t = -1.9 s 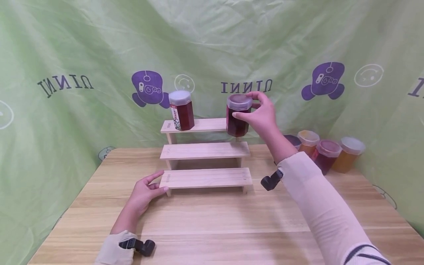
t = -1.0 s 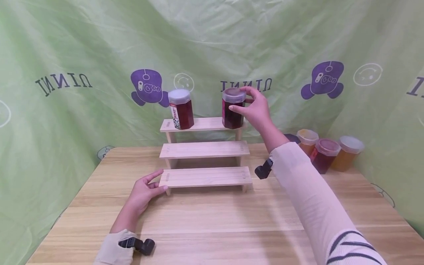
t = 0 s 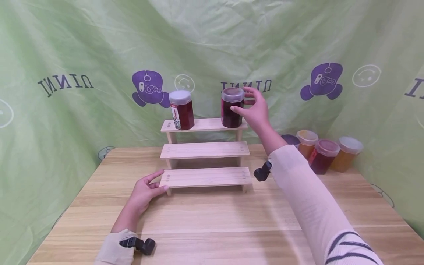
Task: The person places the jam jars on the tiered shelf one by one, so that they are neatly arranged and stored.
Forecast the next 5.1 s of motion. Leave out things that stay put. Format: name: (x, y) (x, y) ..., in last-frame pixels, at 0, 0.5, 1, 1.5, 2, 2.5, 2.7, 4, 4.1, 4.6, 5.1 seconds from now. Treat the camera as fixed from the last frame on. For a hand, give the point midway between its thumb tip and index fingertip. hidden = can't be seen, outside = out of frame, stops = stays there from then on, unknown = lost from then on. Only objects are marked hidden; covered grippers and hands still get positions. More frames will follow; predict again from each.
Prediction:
right hand: (238, 97) (243, 105) (248, 113) (253, 123) (256, 135) (261, 142) (263, 144) (287, 149) (289, 148) (295, 146) (295, 146)

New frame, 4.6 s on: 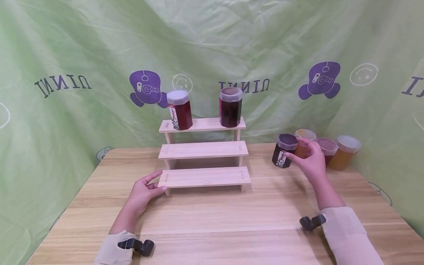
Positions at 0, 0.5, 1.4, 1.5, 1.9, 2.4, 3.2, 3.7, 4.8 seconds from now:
dark purple jam jar with white label: (285, 151) (285, 151) (282, 151) (282, 151) (281, 152) (279, 153) (277, 157) (277, 159) (275, 161)
right hand: (294, 145) (293, 145) (286, 145) (286, 145) (285, 145) (284, 147) (282, 152) (282, 153) (279, 155)

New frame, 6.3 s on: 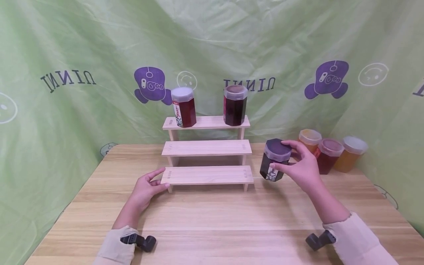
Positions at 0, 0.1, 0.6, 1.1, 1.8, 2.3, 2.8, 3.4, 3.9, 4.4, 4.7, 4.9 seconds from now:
dark purple jam jar with white label: (275, 160) (274, 160) (270, 159) (263, 161) (250, 162) (241, 164) (232, 164) (222, 161) (211, 156) (201, 149) (196, 145) (193, 141)
right hand: (278, 154) (278, 154) (272, 153) (265, 154) (252, 156) (242, 158) (233, 159) (222, 156) (210, 150) (199, 142) (194, 137) (190, 133)

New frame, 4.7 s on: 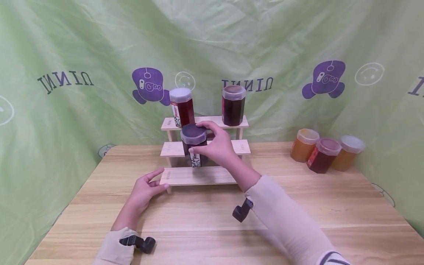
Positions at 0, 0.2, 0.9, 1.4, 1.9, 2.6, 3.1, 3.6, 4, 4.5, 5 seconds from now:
dark purple jam jar with white label: (195, 145) (192, 142) (184, 137) (182, 135) stops
right hand: (192, 137) (189, 134) (181, 128) (179, 126) (182, 126) (194, 132) (202, 138) (209, 145) (218, 151) (226, 155) (236, 156)

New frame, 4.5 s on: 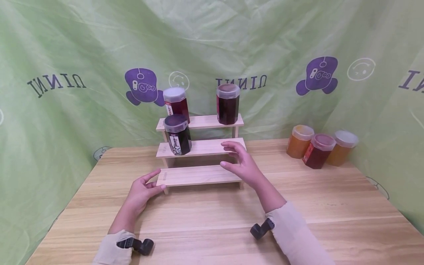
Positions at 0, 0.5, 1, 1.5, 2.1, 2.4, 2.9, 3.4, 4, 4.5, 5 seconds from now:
right hand: (222, 154) (232, 154) (240, 154) (255, 150) (273, 144) (284, 142) (300, 139) (318, 138) (327, 143) (328, 145) (324, 143)

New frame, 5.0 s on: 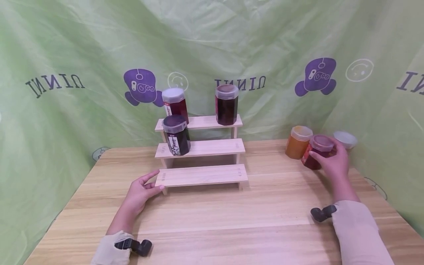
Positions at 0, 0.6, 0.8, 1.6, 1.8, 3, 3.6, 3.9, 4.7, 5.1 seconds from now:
red jam jar with pink lid and red label: (318, 152) (315, 155) (311, 156) (309, 159) (310, 159) (302, 158) (296, 159) (293, 159) (285, 160) (281, 162)
right hand: (323, 144) (320, 147) (317, 149) (315, 151) (315, 152) (308, 150) (301, 151) (298, 152) (288, 154) (285, 155)

